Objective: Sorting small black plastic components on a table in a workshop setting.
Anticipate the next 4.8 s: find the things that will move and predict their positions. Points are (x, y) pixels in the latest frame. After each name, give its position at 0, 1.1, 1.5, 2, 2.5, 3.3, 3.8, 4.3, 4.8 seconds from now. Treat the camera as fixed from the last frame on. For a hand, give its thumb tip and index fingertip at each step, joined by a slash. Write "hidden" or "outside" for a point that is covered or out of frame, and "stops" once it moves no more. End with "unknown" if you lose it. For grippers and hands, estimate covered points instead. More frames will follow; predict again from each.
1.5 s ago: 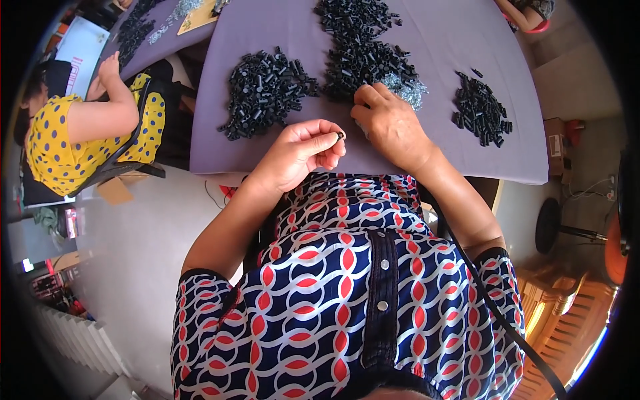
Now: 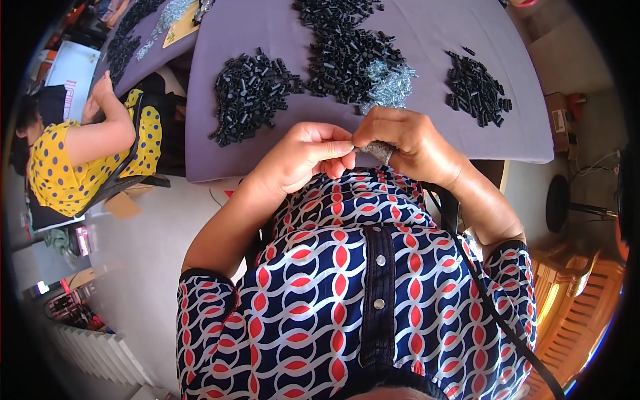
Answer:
small black plastic component: (356, 148) (361, 121) (368, 131) (368, 135) hidden hidden hidden hidden hidden
pile of black plastic components: (476, 90) (476, 90) (476, 90) (476, 90) (476, 90) (491, 94) (498, 92) (481, 91) (483, 104)
left hand: (347, 143)/(355, 146) (350, 122)/(357, 121) (351, 123)/(369, 132) (359, 142)/(373, 140) (339, 122)/(341, 119) (308, 121)/(305, 113) (366, 135)/(367, 117) (457, 118)/(465, 60) (471, 106)/(474, 50)
right hand: (384, 152)/(358, 142) (365, 141)/(350, 98) (360, 149)/(346, 112) (352, 159)/(340, 120) (381, 121)/(379, 89) (444, 79)/(444, 64) (449, 97)/(456, 78) (482, 83)/(490, 68) (464, 72)/(460, 50)

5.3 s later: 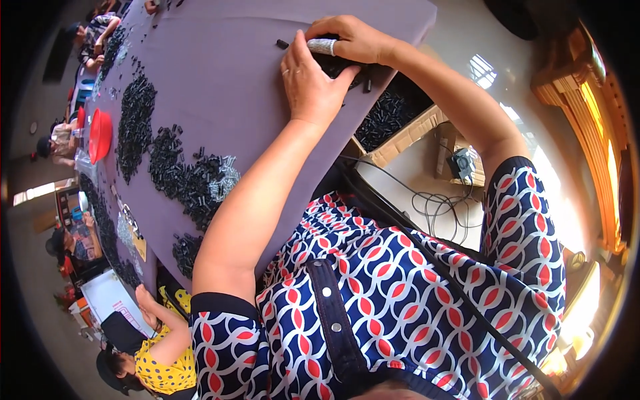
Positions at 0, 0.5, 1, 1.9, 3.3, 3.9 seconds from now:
pile of black plastic components: (338, 64) (384, 43) (377, 51) (394, 47) hidden hidden
left hand: (355, 70)/(298, 32) (400, 54)/(352, 7) (347, 24)/(321, 5) (391, 32)/(373, 13) (371, 21)/(364, 17) (345, 59)/(350, 51)
right hand: (327, 46)/(305, 38) (374, 21)/(365, 21) (380, 4)/(372, 10) (387, 21)/(374, 16) (404, 24)/(392, 17) (405, 54)/(394, 39)

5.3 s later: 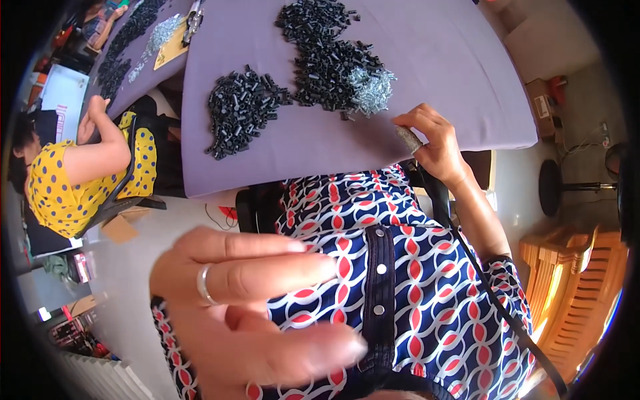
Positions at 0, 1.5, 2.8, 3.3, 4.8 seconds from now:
small black plastic component: hidden hidden (290, 115) (333, 130) (350, 129)
left hand: (308, 372)/(311, 317) (337, 124)/(334, 118) (289, 119)/(286, 113) (329, 134)/(333, 124) (343, 132)/(347, 126)
right hand: (407, 138)/(398, 121) (359, 129)/(354, 119) (376, 139)/(366, 127) (369, 135)/(365, 125) (357, 127)/(351, 119)

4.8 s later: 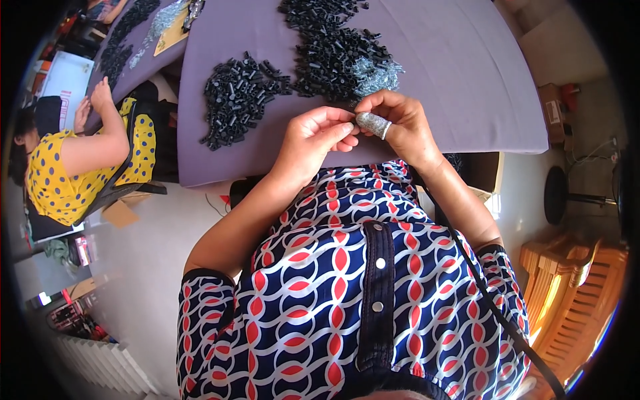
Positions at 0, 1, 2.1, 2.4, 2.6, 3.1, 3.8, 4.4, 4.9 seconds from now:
small black plastic component: (354, 120) (318, 123) (343, 130) (347, 124) (350, 121) (356, 115) hidden hidden (456, 102)
left hand: (346, 123)/(351, 117) (310, 128)/(318, 122) (334, 131)/(341, 127) (345, 128)/(347, 122) (343, 124)/(346, 118) (348, 120)/(352, 115) (357, 128)/(361, 131) (312, 99)/(312, 85) (318, 105)/(314, 96)
right hand: (361, 119)/(356, 110) (358, 126)/(348, 110) (362, 136)/(349, 126) (360, 128)/(351, 117) (356, 128)/(348, 105) (354, 129)/(345, 97) (359, 141)/(352, 110) (442, 102)/(447, 78) (413, 119)/(403, 102)

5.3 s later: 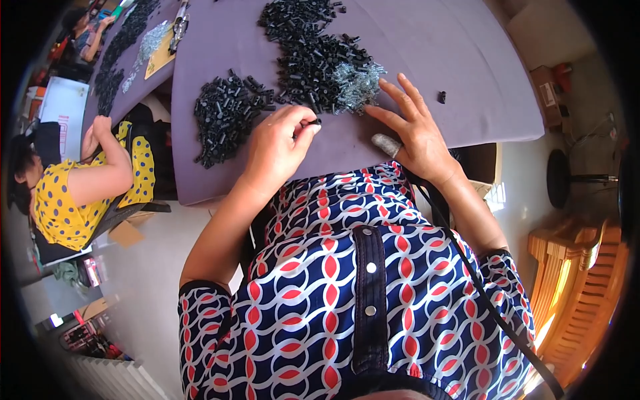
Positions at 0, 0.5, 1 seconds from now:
left hand: (314, 127)/(310, 118) (315, 137)/(311, 132) (314, 136)/(310, 129)
right hand: (381, 137)/(371, 109) (371, 143)/(360, 115) (381, 147)/(373, 119)

